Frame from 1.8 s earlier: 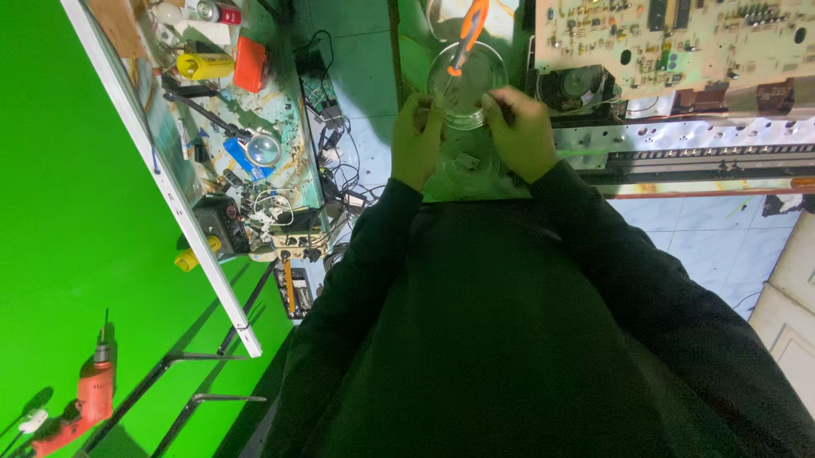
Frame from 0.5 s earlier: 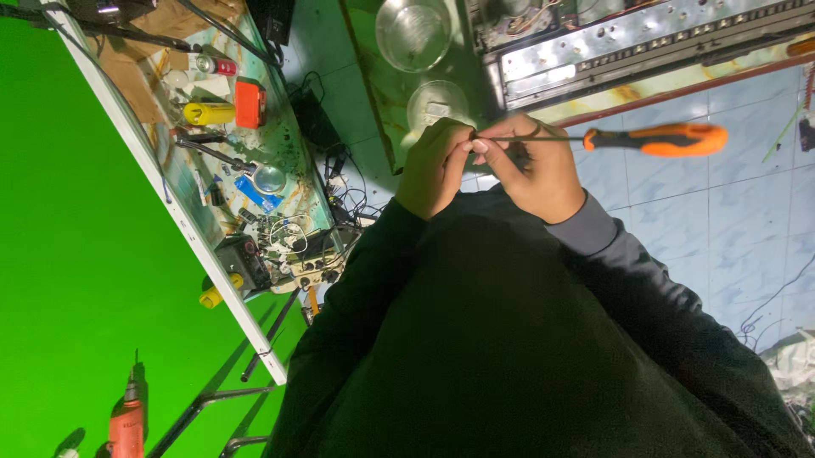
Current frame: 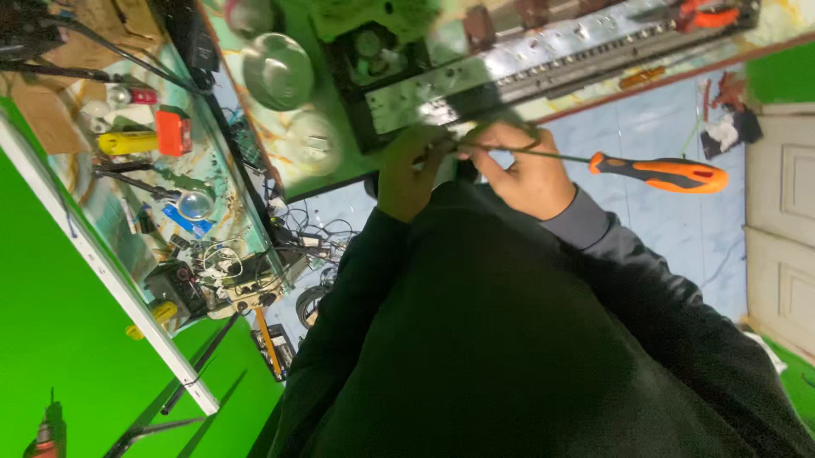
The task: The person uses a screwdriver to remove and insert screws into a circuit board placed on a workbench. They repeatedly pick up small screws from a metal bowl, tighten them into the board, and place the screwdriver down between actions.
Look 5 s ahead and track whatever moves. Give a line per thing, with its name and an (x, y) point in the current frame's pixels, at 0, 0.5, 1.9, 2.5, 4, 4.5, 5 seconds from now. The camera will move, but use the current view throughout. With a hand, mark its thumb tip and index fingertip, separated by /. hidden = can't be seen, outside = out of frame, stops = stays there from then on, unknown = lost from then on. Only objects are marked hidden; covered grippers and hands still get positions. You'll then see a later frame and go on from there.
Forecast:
orange and black screwdriver: (611, 165) (683, 142) (657, 68) (590, 77) (569, 30) (551, 34) (567, 38)
left hand: (441, 149)/(443, 136) (500, 113)/(507, 121) (522, 63)/(511, 45) (530, 68)/(517, 54) (547, 59)/(563, 25) (528, 59)/(552, 20) (545, 50)/(567, 21)
right hand: (476, 152)/(472, 148) (527, 114)/(527, 103) (544, 54)/(542, 46) (533, 84)/(520, 68) (574, 28)/outside (553, 41)/(570, 16) (569, 40)/(579, 7)

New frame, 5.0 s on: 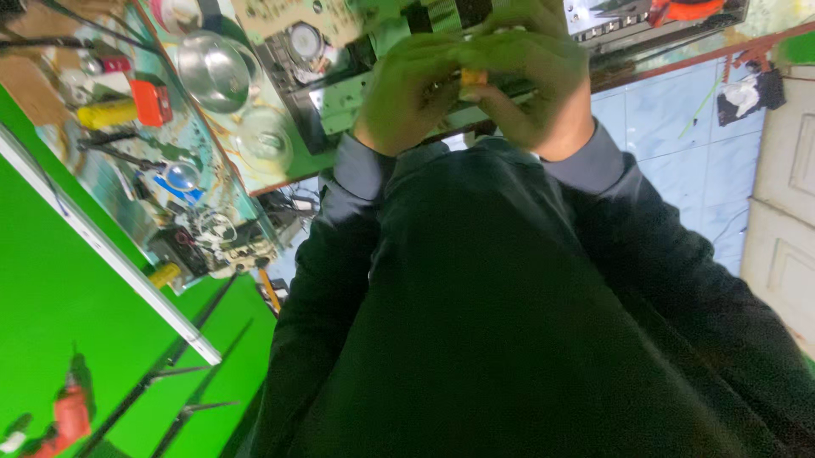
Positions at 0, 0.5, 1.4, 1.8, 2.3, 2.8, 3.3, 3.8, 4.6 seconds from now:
orange and black screwdriver: (472, 78) (506, 65) (521, 55) (514, 78) (508, 61) (504, 50) (510, 46) (512, 52) (520, 48)
left hand: (459, 80)/(477, 52) (490, 70)/(483, 48) (512, 63)/(498, 36) (505, 83)/(503, 54) (500, 76)/(503, 40) (501, 68)/(497, 41) (505, 73)/(497, 32) (501, 69)/(502, 27) (517, 75)/(507, 32)
right hand: (468, 87)/(471, 55) (508, 92)/(505, 51) (522, 67)/(529, 36) (538, 79)/(507, 70) (523, 67)/(499, 48) (517, 58)/(505, 42) (517, 56)/(518, 37) (524, 78)/(514, 45) (534, 49)/(523, 27)

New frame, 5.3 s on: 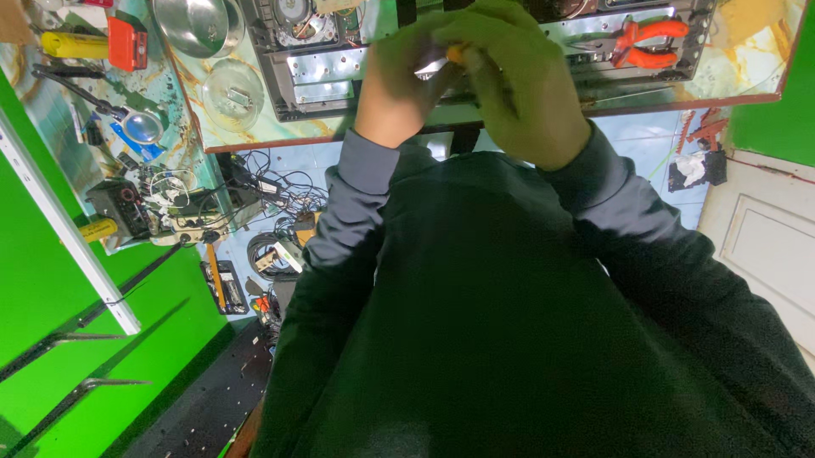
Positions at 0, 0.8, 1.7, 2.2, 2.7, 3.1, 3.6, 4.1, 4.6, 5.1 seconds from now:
orange and black screwdriver: (456, 53) (467, 45) (465, 53) (477, 62) (485, 52) (481, 56) (470, 35) (468, 52) (471, 57) (446, 33)
left hand: (465, 61)/(461, 12) (456, 69)/(468, 19) (464, 62)/(463, 29) (471, 71)/(466, 28) (480, 79)/(486, 26) (479, 78)/(479, 24) (462, 70)/(455, 23) (470, 71)/(469, 24) (474, 73)/(469, 30) (463, 51)/(465, 26)
right hand: (470, 60)/(453, 34) (465, 58)/(467, 25) (456, 86)/(469, 30) (465, 66)/(471, 40) (467, 58)/(474, 1) (467, 62)/(476, 20) (477, 52)/(469, 10) (473, 61)/(472, 30) (465, 86)/(467, 17) (518, 40)/outside

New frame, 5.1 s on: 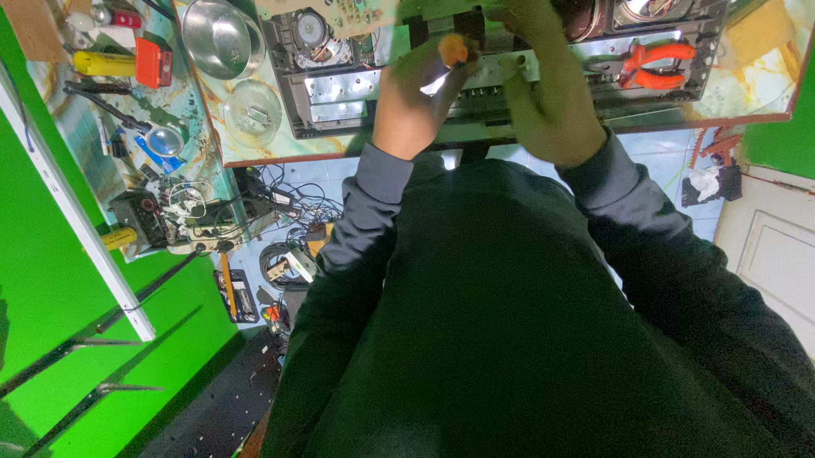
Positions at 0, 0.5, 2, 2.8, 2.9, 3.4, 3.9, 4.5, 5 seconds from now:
orange and black screwdriver: (451, 53) (420, 69) (392, 78) (435, 89) (436, 92) (428, 94) (419, 95) (425, 95) (432, 100)
left hand: (467, 70)/(468, 47) (435, 73)/(431, 81) (350, 84)/(401, 81) (353, 103)/(460, 65) (352, 103)/(461, 71) (349, 102)/(444, 79) (337, 105)/(432, 95) (347, 93)/(428, 114) (362, 92)/(441, 102)
right hand: (517, 61)/outside (465, 96)/(473, 85) (448, 106)/(456, 96) (448, 154)/(449, 137) (450, 157)/(452, 140) (465, 144)/(458, 129) (456, 150)/(459, 137) (432, 176)/(426, 157) (432, 177)/(423, 156)

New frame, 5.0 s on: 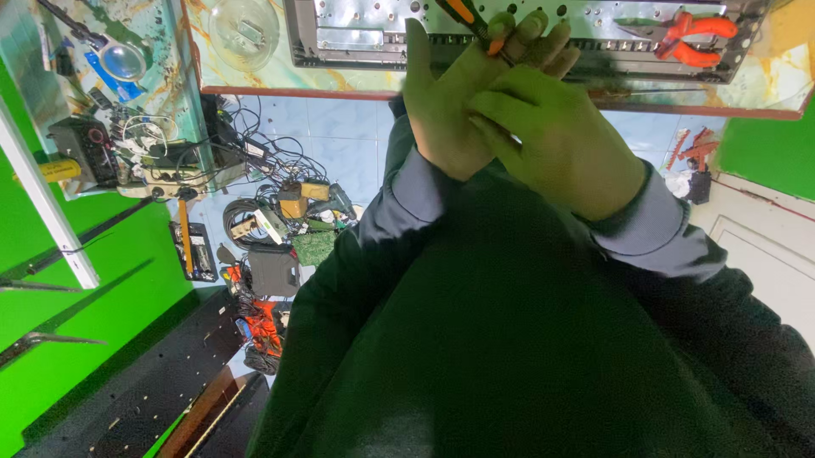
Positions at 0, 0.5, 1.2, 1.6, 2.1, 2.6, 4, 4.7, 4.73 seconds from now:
orange and black screwdriver: (489, 39) (488, 41) (478, 41) (475, 41) (448, 44) (284, 69) outside outside outside
left hand: (404, 22)/(504, 41) (405, 25)/(503, 46) (394, 27)/(494, 37) (388, 31)/(498, 32) (369, 39)/(467, 42) (235, 57)/(293, 74) outside outside outside
right hand: (477, 129)/(472, 104) (473, 131)/(477, 106) (483, 122)/(474, 98) (484, 126)/(481, 94) (464, 135)/(445, 118) (300, 133)/(291, 114) outside outside outside

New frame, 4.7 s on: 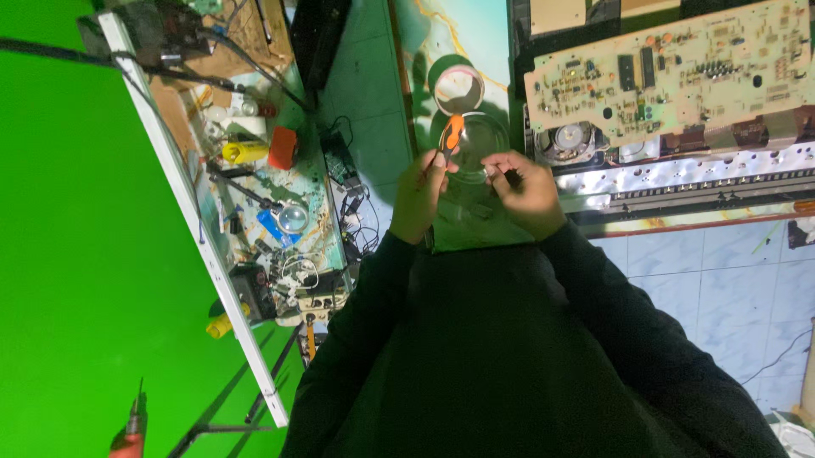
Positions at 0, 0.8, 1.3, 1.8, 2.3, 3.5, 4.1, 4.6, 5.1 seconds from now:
orange and black screwdriver: (450, 144) (560, 252) (659, 311) outside outside outside outside (750, 199) outside
left hand: (440, 160)/(451, 150) (524, 269)/(525, 246) (541, 288)/(549, 280) (641, 265)/(641, 256) (738, 231)/(740, 224) (707, 206)/(704, 173) (703, 209)/(709, 169) (702, 202)/(721, 169) outside
right hand: (490, 173)/(484, 166) (534, 260)/(526, 256) (583, 306)/(578, 298) (713, 299)/(715, 286) (814, 248)/(804, 234) (766, 177)/(765, 174) (748, 178)/(745, 172) (745, 188)/(735, 170) (740, 197)/(743, 169)

